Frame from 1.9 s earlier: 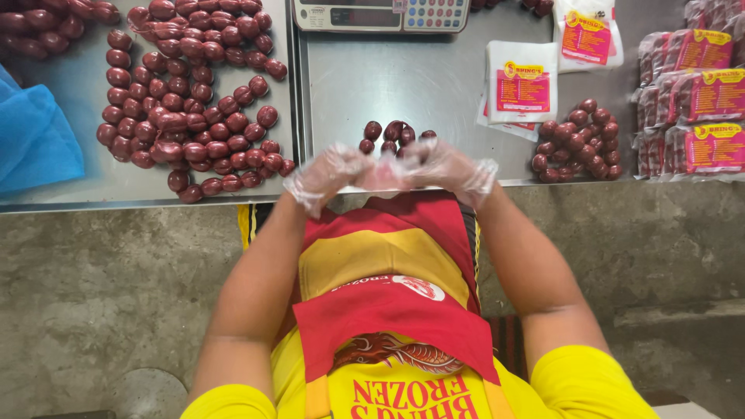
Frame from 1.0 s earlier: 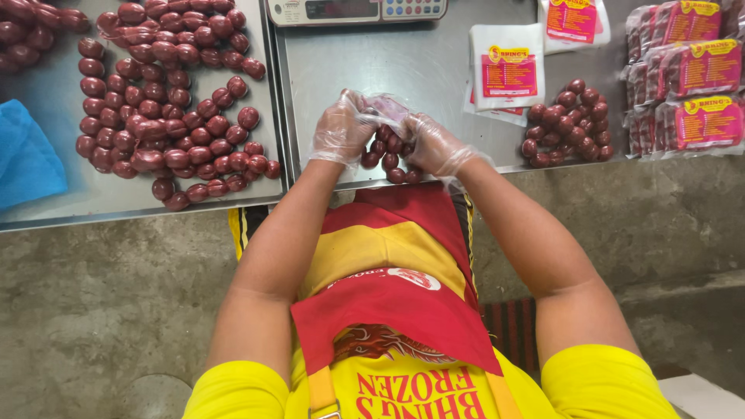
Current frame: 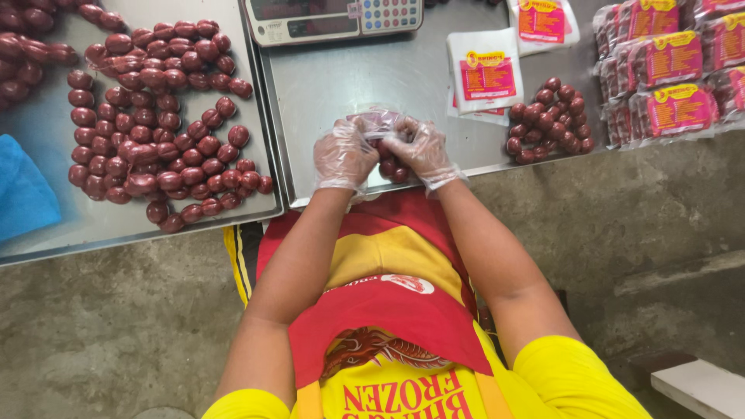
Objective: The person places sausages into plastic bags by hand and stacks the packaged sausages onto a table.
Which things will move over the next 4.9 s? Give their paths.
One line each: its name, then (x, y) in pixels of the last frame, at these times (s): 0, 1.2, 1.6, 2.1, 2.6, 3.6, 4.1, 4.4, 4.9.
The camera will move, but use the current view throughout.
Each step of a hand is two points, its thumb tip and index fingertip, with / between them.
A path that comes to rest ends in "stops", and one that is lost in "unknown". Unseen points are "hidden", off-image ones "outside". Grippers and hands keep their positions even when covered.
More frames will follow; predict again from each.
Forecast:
string of red sausages: (390, 157) (380, 182) (388, 180) (387, 178) (389, 168) (394, 156) (389, 149) (383, 154) (374, 155)
plastic bag with pink label: (376, 126) (349, 149) (354, 147) (359, 149) (358, 151) (361, 155) (361, 158) (369, 164) (370, 161)
left hand: (374, 144)/(359, 131) (326, 196)/(338, 162) (333, 200)/(346, 163) (342, 204)/(359, 164) (346, 199)/(356, 162) (353, 187)/(360, 164) (344, 177)/(350, 168) (347, 193)/(355, 175) (365, 186)/(364, 176)
right hand: (388, 144)/(400, 134) (357, 210)/(351, 161) (364, 217)/(354, 161) (359, 203)/(358, 162) (362, 195)/(360, 162) (365, 187)/(366, 166) (389, 174)/(384, 167) (388, 190)/(391, 176) (383, 181)/(390, 174)

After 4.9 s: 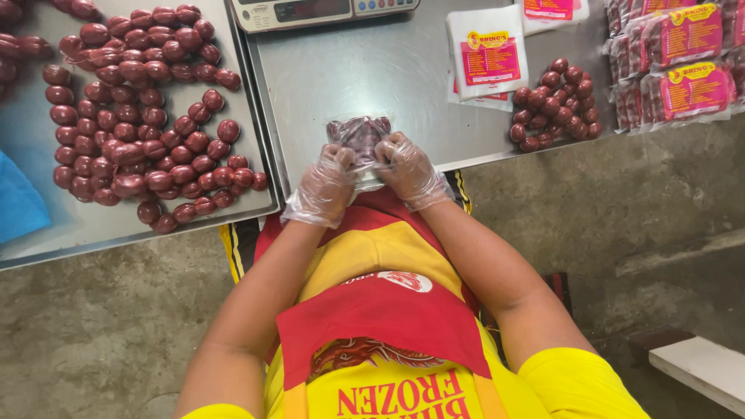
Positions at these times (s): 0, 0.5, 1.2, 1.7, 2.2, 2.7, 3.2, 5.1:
string of red sausages: (360, 139) (365, 148) (361, 137) (354, 165) (349, 169) (319, 125) (406, 112) hidden
plastic bag with pink label: (360, 145) (365, 148) (361, 140) (355, 162) (350, 167) (317, 124) (406, 112) hidden
left hand: (356, 171)/(354, 160) (329, 134)/(332, 133) (360, 156)/(356, 123) (348, 165)/(351, 153) (338, 153)/(332, 139) (325, 117)/(315, 114) (376, 115)/(345, 80) (353, 114)/(344, 110)
right hand: (374, 165)/(381, 158) (391, 138)/(387, 135) (386, 145)/(384, 108) (364, 163)/(369, 150) (364, 159)/(362, 122) (370, 147)/(371, 133) (424, 105)/(406, 92) outside

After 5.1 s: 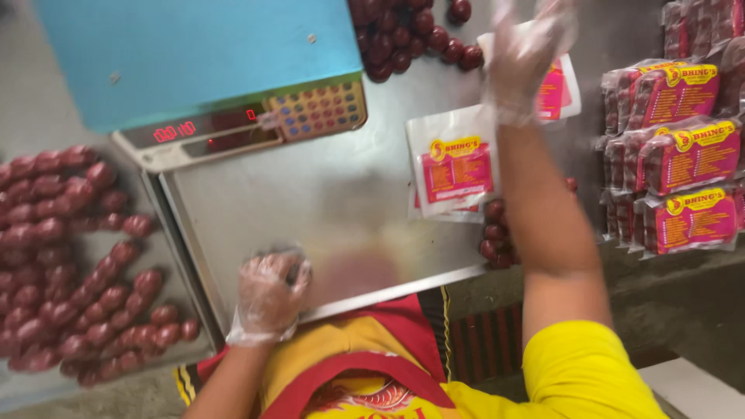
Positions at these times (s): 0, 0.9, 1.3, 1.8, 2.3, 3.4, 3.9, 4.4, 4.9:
string of red sausages: hidden outside outside outside (268, 405) (293, 386) (271, 415) outside outside
plastic bag with pink label: (454, 161) (454, 161) (454, 161) (454, 161) (454, 161) (454, 161) (454, 161) (442, 167) (444, 173)
left hand: (307, 267)/(297, 261) (139, 389)/(123, 363) (132, 360)/(118, 340) outside (249, 347)/(221, 308) (296, 308)/(284, 279) (317, 300)/(267, 275) (276, 331)/(236, 301) (358, 261)/(349, 224)
right hand: (477, 40)/(498, 7) (284, 339)/(281, 334) (291, 338)/(285, 333) (274, 346)/(268, 332) (355, 229)/(349, 224) (342, 270)/(332, 242) (324, 313)/(321, 297) (422, 192)/(435, 186) (428, 200)/(438, 197)

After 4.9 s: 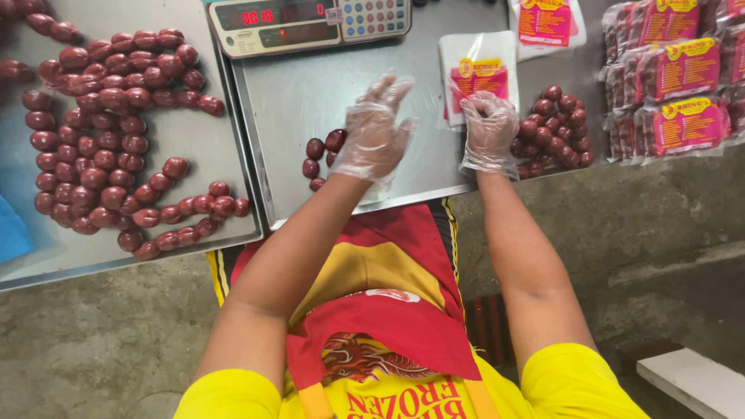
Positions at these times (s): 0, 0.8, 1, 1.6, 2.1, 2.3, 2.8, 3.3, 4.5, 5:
string of red sausages: (332, 157) (332, 157) (332, 157) (332, 157) (332, 157) (332, 157) (332, 157) (332, 157) (345, 184) (325, 189)
plastic bag with pink label: (480, 77) (460, 153) (371, 173) (256, 189) (289, 187) (259, 199) (297, 185) (326, 230) (330, 153) (321, 157)
left hand: (409, 124)/(407, 84) (397, 114)/(405, 82) (358, 165)/(361, 155) (280, 195)/(236, 159) (280, 175)/(279, 162) (258, 175)/(266, 164) (289, 165)/(287, 162) (328, 215)/(335, 209) (347, 171)/(330, 145) (334, 157)/(311, 148)
right hand: (465, 100)/(472, 100) (439, 110)/(456, 105) (395, 116)/(395, 82) (306, 172)/(308, 179) (300, 186)/(304, 175) (309, 168)/(308, 156) (355, 151)/(365, 150) (375, 201)/(373, 208) (364, 151)/(375, 147) (342, 151)/(356, 124)

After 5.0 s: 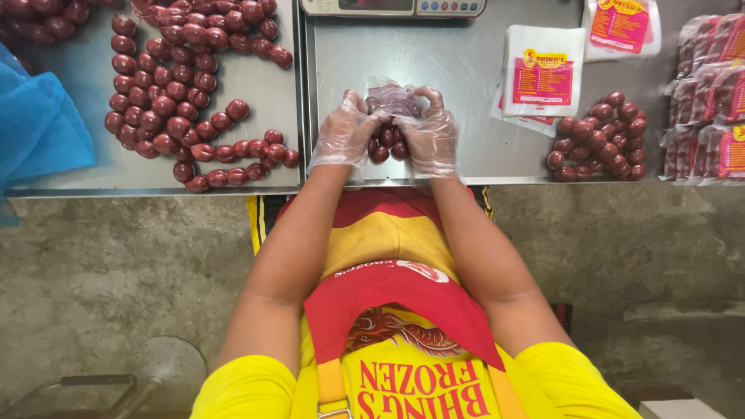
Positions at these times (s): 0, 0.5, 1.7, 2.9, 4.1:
string of red sausages: (389, 135) (392, 138) (400, 118) (406, 139) (392, 156)
plastic bag with pink label: (392, 102) (390, 112) (400, 124) (400, 139) (394, 154)
left hand: (387, 122)/(365, 111) (386, 170)/(397, 134) (379, 154)/(385, 139) (363, 127)/(366, 90) (380, 135)/(367, 132)
right hand: (394, 118)/(412, 94) (404, 172)/(403, 126) (416, 159)/(415, 143) (428, 118)/(423, 116) (409, 146)/(407, 128)

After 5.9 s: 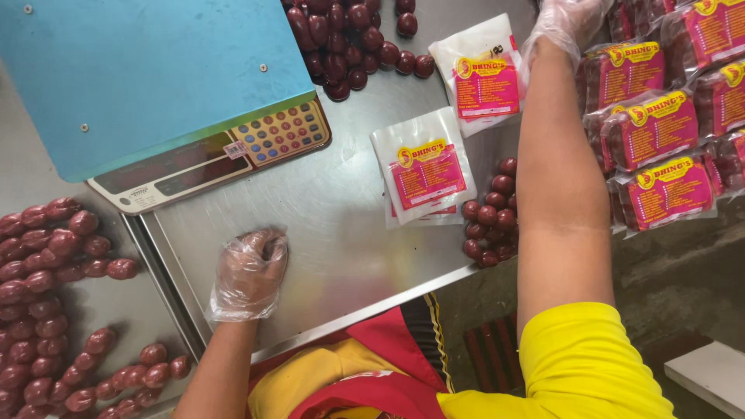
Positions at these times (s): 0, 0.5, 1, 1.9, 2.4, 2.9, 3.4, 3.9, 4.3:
string of red sausages: (107, 388) (107, 388) (107, 388) (110, 344) (56, 312) (253, 296) (287, 280) (314, 278) (309, 265)
left hand: (283, 241)/(281, 233) (280, 233)/(278, 223) (273, 237)/(271, 230) (103, 366)/(113, 336) (79, 322)/(59, 311) (157, 345)/(182, 306) (250, 281)/(226, 252) (292, 335)/(286, 285) (286, 297)/(243, 266)

